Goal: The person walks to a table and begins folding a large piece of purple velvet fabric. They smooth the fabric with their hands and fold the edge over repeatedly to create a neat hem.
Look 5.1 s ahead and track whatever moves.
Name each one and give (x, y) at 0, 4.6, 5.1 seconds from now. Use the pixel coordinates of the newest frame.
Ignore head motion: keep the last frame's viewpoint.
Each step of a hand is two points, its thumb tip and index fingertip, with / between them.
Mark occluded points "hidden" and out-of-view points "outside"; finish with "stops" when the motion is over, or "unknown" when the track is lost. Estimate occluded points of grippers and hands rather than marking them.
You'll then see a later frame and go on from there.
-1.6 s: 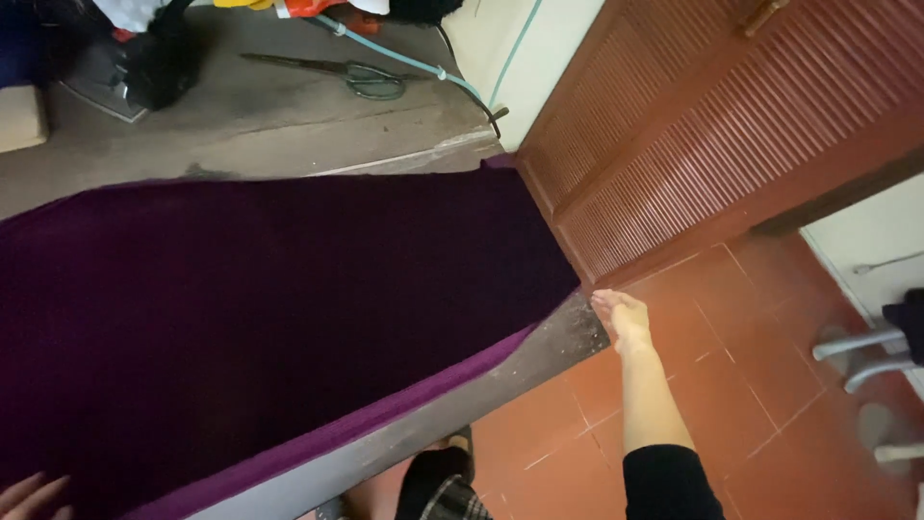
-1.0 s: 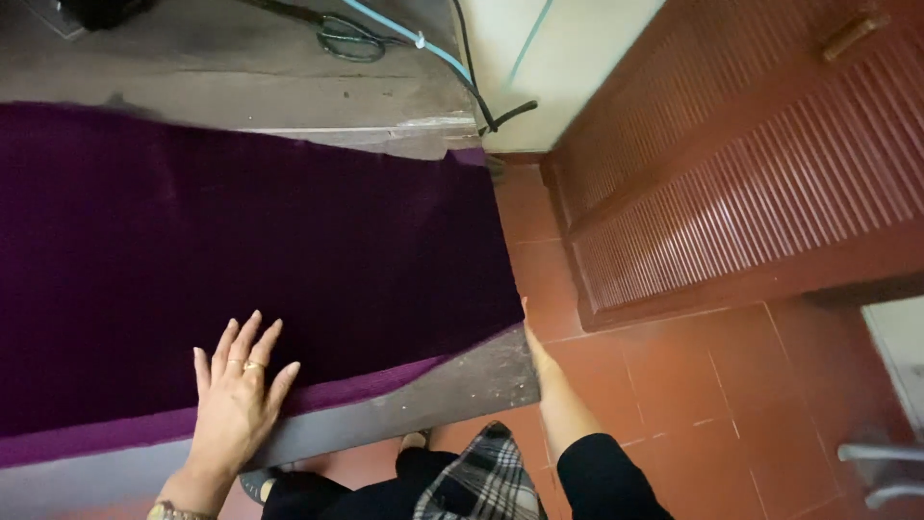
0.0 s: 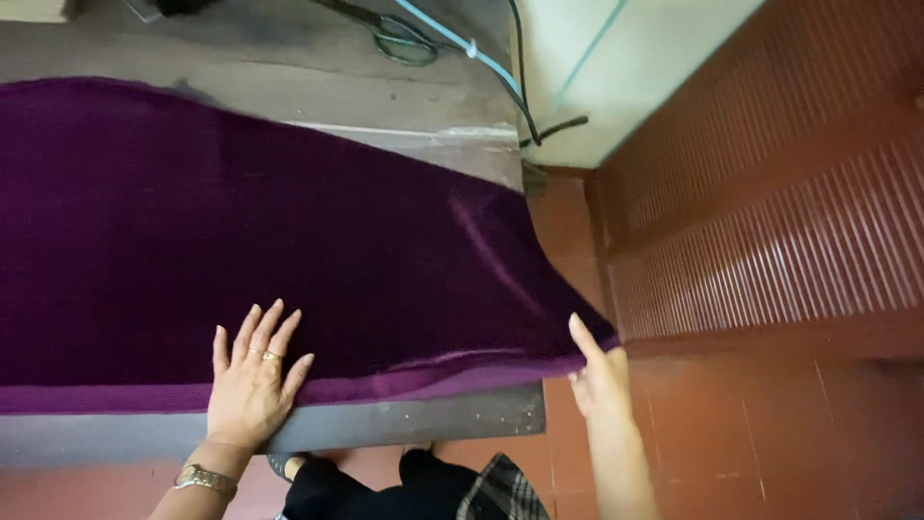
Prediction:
purple velvet fabric: (217, 246) (104, 234) (14, 230)
left hand: (309, 362)/(296, 313) outside outside

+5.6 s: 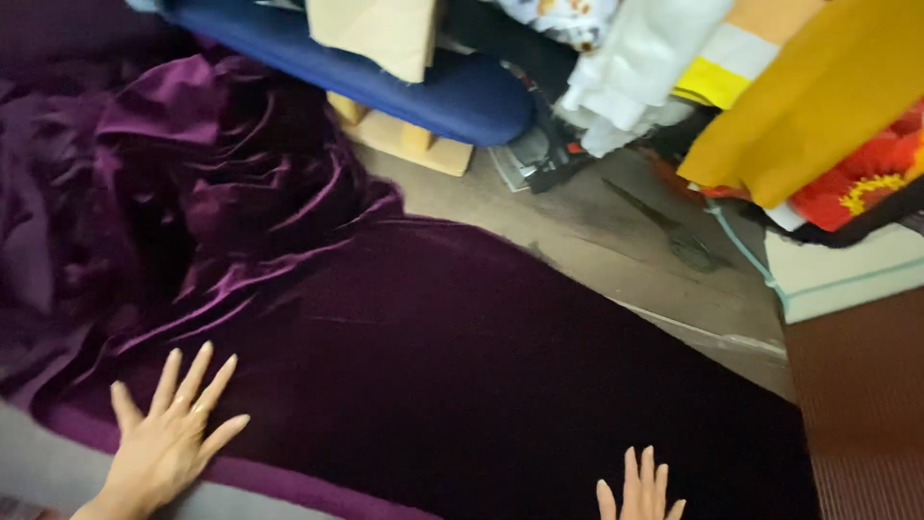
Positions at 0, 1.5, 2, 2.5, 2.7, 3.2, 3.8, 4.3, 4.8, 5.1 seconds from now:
purple velvet fabric: (419, 347) (413, 319) (408, 320) (399, 333) (399, 335) (401, 331) (411, 342) stops
left hand: (244, 429)/(232, 362) (411, 205)/(403, 191) (376, 182)/(369, 173) (374, 199)/(363, 183) (350, 196)/(348, 182) (372, 172)/(377, 173) (417, 280)/(428, 236) (396, 247)/(389, 212) (400, 254)/(399, 218) (427, 356)/(439, 312)
right hand: (601, 484)/(631, 451) (503, 252)/(507, 240) (502, 248)/(503, 240) (372, 305)/(379, 272) (305, 329)/(302, 283) (301, 336)/(295, 289) (477, 282)/(492, 251) (583, 342)/(603, 318) (603, 374)/(624, 352) (534, 374)/(555, 342)

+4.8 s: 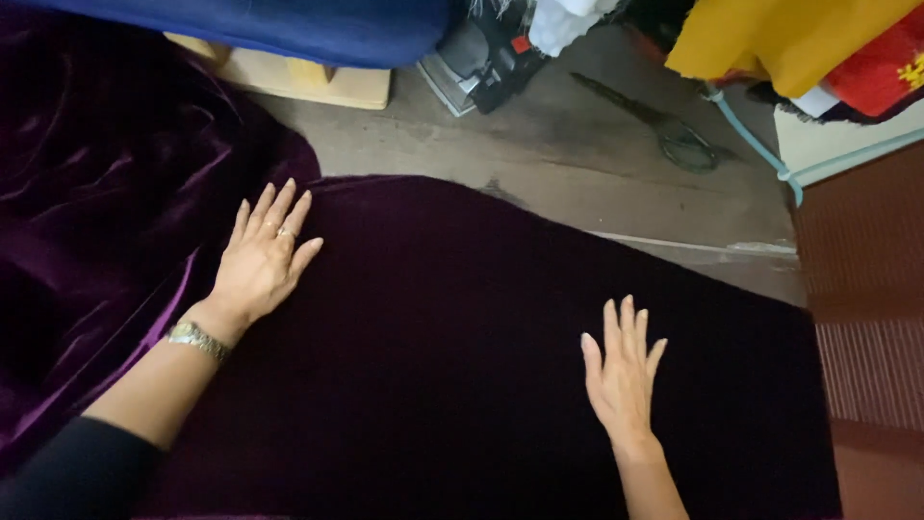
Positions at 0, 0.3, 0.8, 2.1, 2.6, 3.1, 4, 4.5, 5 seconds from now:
purple velvet fabric: (375, 325) (375, 325) (375, 325) (375, 325) (375, 325) (378, 341) (537, 349) (537, 355) (500, 331)
left hand: (319, 243)/(307, 194) (378, 360)/(380, 307) (198, 435)/(185, 384) (171, 437)/(167, 401) (302, 469)/(315, 432) (427, 484)/(441, 466) outside outside/(742, 500) (756, 469)/(759, 448)
right hand: (587, 337)/(610, 303) (507, 354)/(526, 313) (567, 415)/(585, 374) (598, 455)/(624, 416) (645, 504)/(673, 467) outside outside outside/(905, 518) (888, 439)/(885, 431)

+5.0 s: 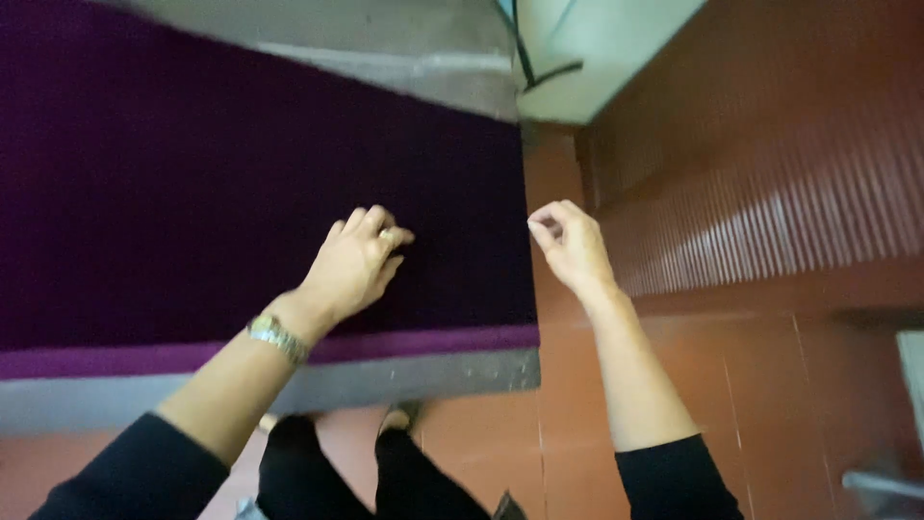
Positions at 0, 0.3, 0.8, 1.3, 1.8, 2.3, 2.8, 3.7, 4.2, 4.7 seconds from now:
purple velvet fabric: (188, 181) (184, 178) (207, 188) (218, 192) (213, 195) (209, 191) (200, 204) (157, 205) stops
left hand: (397, 264)/(403, 245) (385, 248)/(389, 226) (382, 237)/(384, 214) (387, 234)/(387, 197) (386, 233)/(385, 196) (399, 334)/(415, 326) (352, 374)/(365, 362) (297, 363)/(290, 316) (307, 393)/(331, 367) (187, 448)/(180, 355)
right hand: (532, 228)/(531, 221) (527, 144)/(529, 139) (517, 138)/(521, 141) (504, 144)/(516, 150) (506, 135)/(515, 140) (515, 331)/(514, 331) (537, 359)/(533, 348) (500, 399)/(497, 326) (496, 389)/(481, 339) (511, 409)/(503, 325)

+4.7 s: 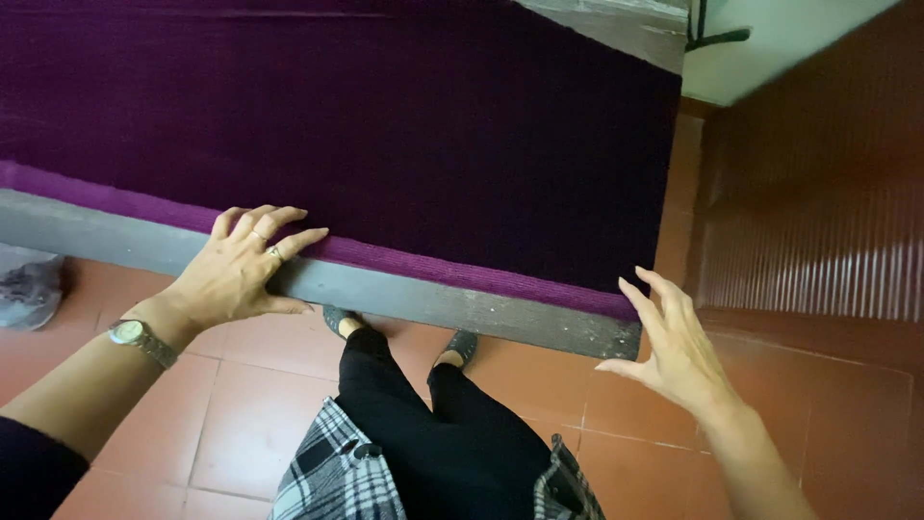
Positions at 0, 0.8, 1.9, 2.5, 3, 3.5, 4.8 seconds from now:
purple velvet fabric: (310, 94) (284, 99) (290, 101) (338, 107) (339, 126) (340, 127) (328, 82)
left hand: (310, 317)/(318, 234) (317, 255)/(311, 244) (339, 210)/(343, 161) (317, 307)/(340, 233) (311, 306)/(329, 257) (307, 295)/(327, 263) (186, 242)/(205, 231)
right hand: (605, 368)/(620, 282) (601, 367)/(619, 278) (598, 365)/(619, 269) (598, 363)/(616, 276) (591, 373)/(610, 303) (589, 372)/(610, 310) (478, 318)/(482, 283)

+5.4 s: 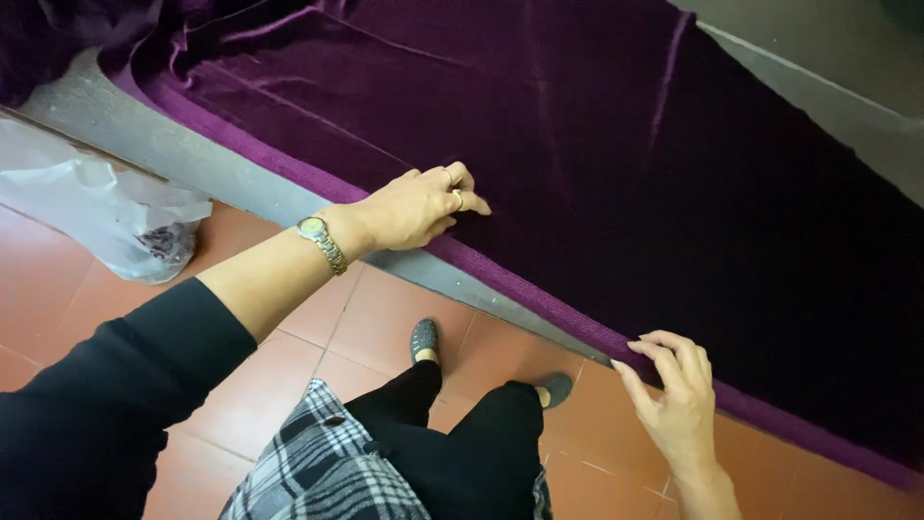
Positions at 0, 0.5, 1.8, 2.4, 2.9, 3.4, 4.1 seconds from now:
purple velvet fabric: (556, 137) (553, 135) (503, 134) (476, 105) (496, 94) (462, 74) (409, 64)
left hand: (448, 218)/(489, 211) (448, 241)/(472, 215) (413, 279)/(426, 255) (304, 172)/(334, 166) (315, 142)/(356, 120) (258, 157)/(291, 137) (264, 111)/(301, 106)
right hand: (618, 364)/(632, 346) (615, 371)/(631, 344) (607, 364)/(620, 340) (454, 311)/(468, 266) (454, 305)/(462, 261) (454, 306)/(466, 265) (353, 268)/(374, 232)

